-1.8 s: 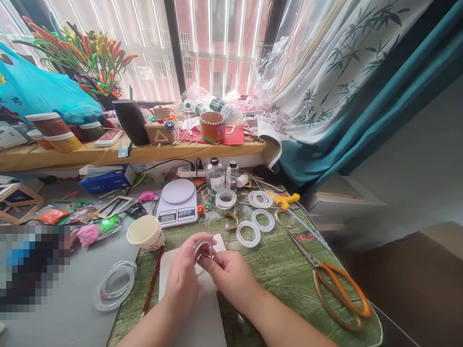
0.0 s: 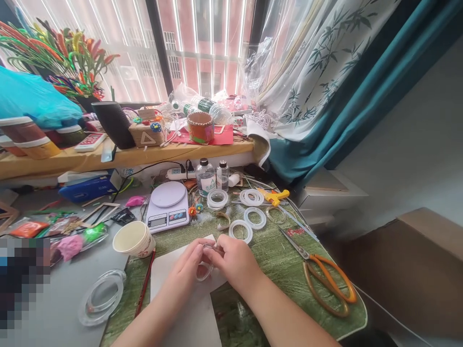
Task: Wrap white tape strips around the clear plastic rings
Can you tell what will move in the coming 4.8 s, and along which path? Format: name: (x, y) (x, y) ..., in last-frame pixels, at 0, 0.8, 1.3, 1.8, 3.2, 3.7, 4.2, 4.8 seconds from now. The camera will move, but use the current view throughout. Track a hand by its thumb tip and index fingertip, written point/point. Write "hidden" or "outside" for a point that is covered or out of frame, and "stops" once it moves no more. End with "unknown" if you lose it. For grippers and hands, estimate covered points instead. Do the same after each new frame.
clear plastic ring: (206, 262) (195, 260) (189, 260) (195, 259) (194, 262) (198, 261) (196, 264) (196, 264)
white tape strip: (217, 247) (205, 251) (195, 254) hidden hidden hidden (210, 244) (210, 244)
left hand: (204, 243)/(215, 242) (186, 242)/(202, 240) (173, 258)/(192, 241) (188, 243)/(207, 242) (186, 244)/(204, 243) (196, 241)/(207, 242) (195, 241)/(207, 245) (199, 243)/(206, 247)
right hand: (205, 250)/(218, 260) (199, 251)/(212, 276) (193, 256)/(204, 288) (199, 256)/(208, 273) (196, 260)/(204, 273) (205, 252)/(213, 265) (205, 253)/(215, 268) (203, 254)/(212, 271)

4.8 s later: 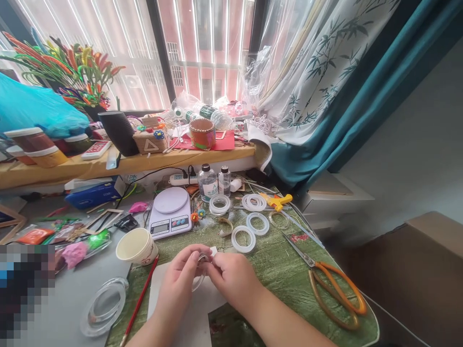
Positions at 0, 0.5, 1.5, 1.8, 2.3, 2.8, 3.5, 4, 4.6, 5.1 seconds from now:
clear plastic ring: (199, 272) (202, 274) (189, 265) (198, 268) (187, 269) (201, 265) (205, 271) (206, 267) (206, 270) (204, 274)
left hand: (202, 251)/(209, 254) (209, 252)/(213, 263) (183, 245)/(193, 244) (189, 247)/(202, 248) (175, 251)/(191, 249) (201, 248)/(215, 248) (209, 251)/(221, 261) (202, 253)/(213, 251) (205, 255)/(217, 248) (208, 252)/(216, 271)
right hand: (206, 262)/(215, 279) (205, 267)/(217, 281) (204, 260)/(222, 274) (207, 255)/(223, 271) (194, 270)/(214, 285) (209, 258)/(215, 267) (209, 257)/(221, 277) (207, 257)/(218, 276) (211, 257)/(214, 269) (207, 262)/(213, 254)

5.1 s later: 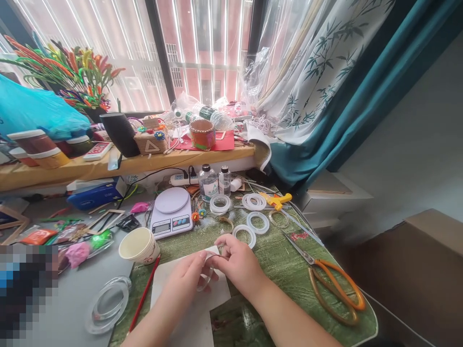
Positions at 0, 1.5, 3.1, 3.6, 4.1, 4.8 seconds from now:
left hand: (209, 251)/(217, 269) (207, 249)/(222, 259) (197, 274)/(205, 260) (202, 251)/(217, 249) (194, 261)/(207, 248) (207, 251)/(221, 258)
right hand: (208, 261)/(213, 252) (208, 257)/(221, 272) (200, 264)/(209, 282) (211, 256)/(213, 272) (208, 252)/(202, 265) (210, 262)/(200, 262)

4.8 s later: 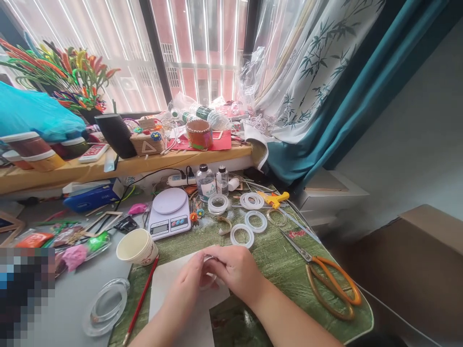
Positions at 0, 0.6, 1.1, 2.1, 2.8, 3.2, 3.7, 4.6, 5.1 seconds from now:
clear plastic ring: (208, 271) (201, 261) (190, 256) (207, 265) (195, 258) (194, 262) (191, 260) (188, 265) (193, 259)
white tape strip: hidden (212, 240) (225, 246) (220, 249) (205, 253) stops
left hand: (205, 251)/(219, 258) (195, 248)/(207, 241) (188, 241)/(196, 234) (203, 248)/(218, 246) (191, 237)/(201, 234) (191, 240)/(203, 242) (188, 238)/(200, 241) (191, 240)/(203, 243) (188, 238)/(202, 240)
right hand: (208, 262)/(198, 262) (213, 242)/(211, 244) (219, 241)/(217, 249) (211, 251)/(223, 266) (212, 256)/(206, 257) (206, 272)/(192, 267) (207, 266)/(193, 258) (207, 270)/(192, 256) (206, 270)/(192, 258)

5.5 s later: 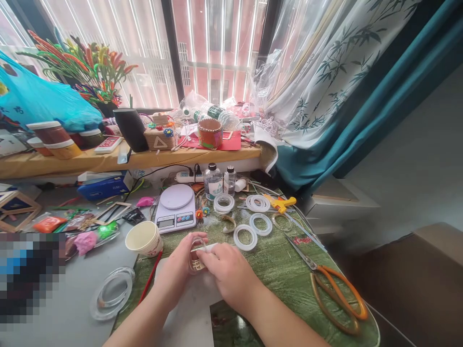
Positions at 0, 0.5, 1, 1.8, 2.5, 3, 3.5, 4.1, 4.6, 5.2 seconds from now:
clear plastic ring: (198, 256) (192, 256) (192, 258) (200, 254) (199, 250) (192, 245) (200, 250) (214, 249) (207, 243) (205, 247)
white tape strip: (205, 249) (210, 249) (197, 254) (211, 247) (217, 241) (221, 237) (217, 268) (210, 262) (211, 253) (211, 255)
left hand: (197, 233)/(207, 236) (195, 239)/(202, 238) (191, 237)/(197, 242) (193, 233)/(209, 237) (197, 236)/(203, 229) (183, 228)/(199, 226) (208, 247)/(210, 231) (209, 244)/(208, 226) (211, 252)/(206, 225) (204, 242)/(206, 226)
right hand: (209, 268)/(196, 254) (213, 265)/(200, 251) (198, 286)/(188, 273) (211, 264)/(199, 247) (203, 274)/(190, 265) (218, 239)/(212, 236) (208, 257)/(208, 267) (207, 262)/(206, 273) (208, 260)/(206, 267) (206, 264)/(199, 268)

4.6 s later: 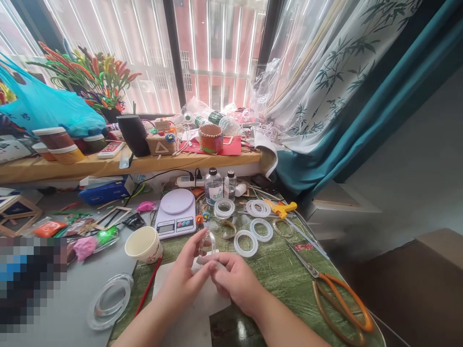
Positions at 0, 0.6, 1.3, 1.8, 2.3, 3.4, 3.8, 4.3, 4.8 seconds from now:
clear plastic ring: (207, 249) (205, 253) (204, 251) (210, 257) (207, 252) (209, 251) (209, 254) stops
white tape strip: (211, 259) (211, 261) (213, 257) (211, 265) (217, 265) (211, 257) (217, 269) (209, 266) (215, 267)
left hand: (211, 259)/(206, 231) (204, 248)/(206, 231) (208, 251)/(207, 230) (215, 267)/(214, 236) (210, 252)/(206, 230) (211, 256)/(209, 232) (211, 263)/(210, 235) (216, 271)/(212, 236) (213, 266)/(213, 237)
right hand: (208, 267)/(206, 274) (206, 271)/(199, 275) (209, 269)/(199, 273) (216, 274)/(206, 271) (209, 270)/(201, 272) (208, 264)/(199, 275) (207, 274)/(202, 285) (212, 280)/(202, 280) (206, 277)/(208, 290)

